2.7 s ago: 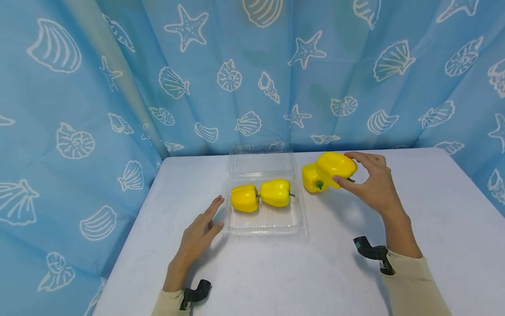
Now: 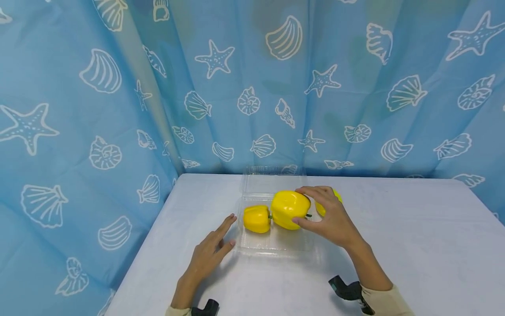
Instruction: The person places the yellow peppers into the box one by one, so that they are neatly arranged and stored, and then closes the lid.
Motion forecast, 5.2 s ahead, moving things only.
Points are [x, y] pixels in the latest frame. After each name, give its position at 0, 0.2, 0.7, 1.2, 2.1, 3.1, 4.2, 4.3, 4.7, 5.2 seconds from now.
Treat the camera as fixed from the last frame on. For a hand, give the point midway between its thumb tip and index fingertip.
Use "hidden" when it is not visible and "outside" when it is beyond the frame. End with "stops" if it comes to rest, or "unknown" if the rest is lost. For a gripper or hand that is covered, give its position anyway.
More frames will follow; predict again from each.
yellow bell pepper: [290, 208] [287, 209] [273, 217] [264, 225] [258, 231] stops
right hand: [297, 203] [292, 205] [279, 214] [270, 221] [265, 227] [262, 231] [265, 227] [266, 224] [281, 209] [304, 195]

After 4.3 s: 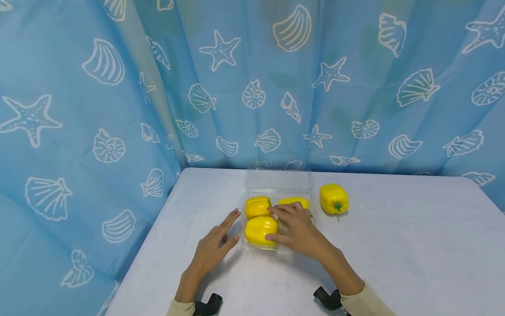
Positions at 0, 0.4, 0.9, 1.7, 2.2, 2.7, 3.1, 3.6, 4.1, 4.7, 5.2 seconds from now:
right hand: [271, 221] [286, 206] [310, 192] [330, 188] [335, 189] [337, 190] [337, 191] [336, 193] [338, 194] [341, 191] [343, 190]

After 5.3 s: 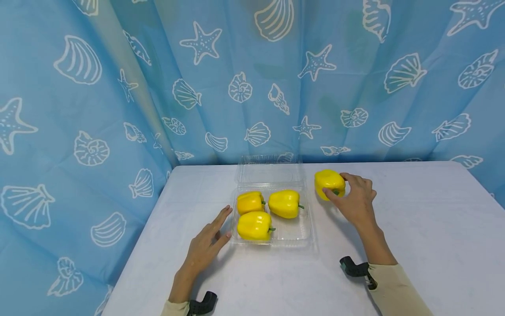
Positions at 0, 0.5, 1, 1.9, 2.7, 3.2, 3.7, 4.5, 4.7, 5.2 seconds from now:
yellow bell pepper: [330, 185] [332, 185] [332, 184] [330, 182] [326, 180] [324, 181] [322, 180] [318, 183] [316, 184] [314, 186]
right hand: [334, 182] [336, 181] [336, 181] [334, 179] [332, 178] [330, 178] [328, 179] [324, 180] [323, 181] [320, 184]

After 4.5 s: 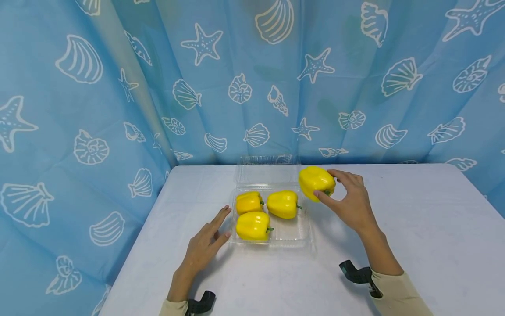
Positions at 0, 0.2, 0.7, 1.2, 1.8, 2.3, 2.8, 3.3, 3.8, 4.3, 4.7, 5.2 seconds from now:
yellow bell pepper: [316, 183] [314, 184] [312, 187] [309, 189] [302, 195] [298, 198] [296, 203] [293, 210] [292, 216] [291, 219] [289, 222] [288, 223]
right hand: [322, 181] [321, 182] [318, 185] [314, 187] [309, 193] [307, 196] [304, 200] [302, 206] [300, 210] [299, 214] [297, 216] [298, 218]

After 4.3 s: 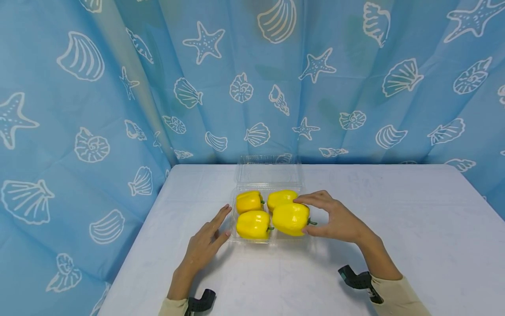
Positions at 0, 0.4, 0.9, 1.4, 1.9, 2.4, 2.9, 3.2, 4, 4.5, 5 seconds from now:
right hand: [300, 213] [298, 216] [299, 217] [299, 219] [298, 219] [296, 220] [300, 211] [310, 194] [312, 184] [309, 180] [304, 178]

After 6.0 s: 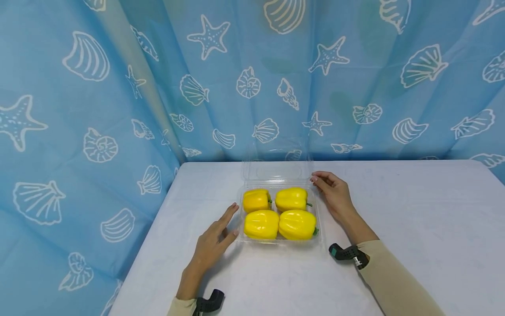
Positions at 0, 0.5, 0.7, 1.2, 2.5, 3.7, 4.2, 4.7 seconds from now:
clear plastic box lid: [277, 162] [277, 154] [277, 153] [278, 151] [279, 157] [277, 173] [276, 197] [276, 212]
right hand: [314, 175] [315, 174] [315, 175] [316, 176] [317, 181] [321, 183] [321, 184] [320, 188]

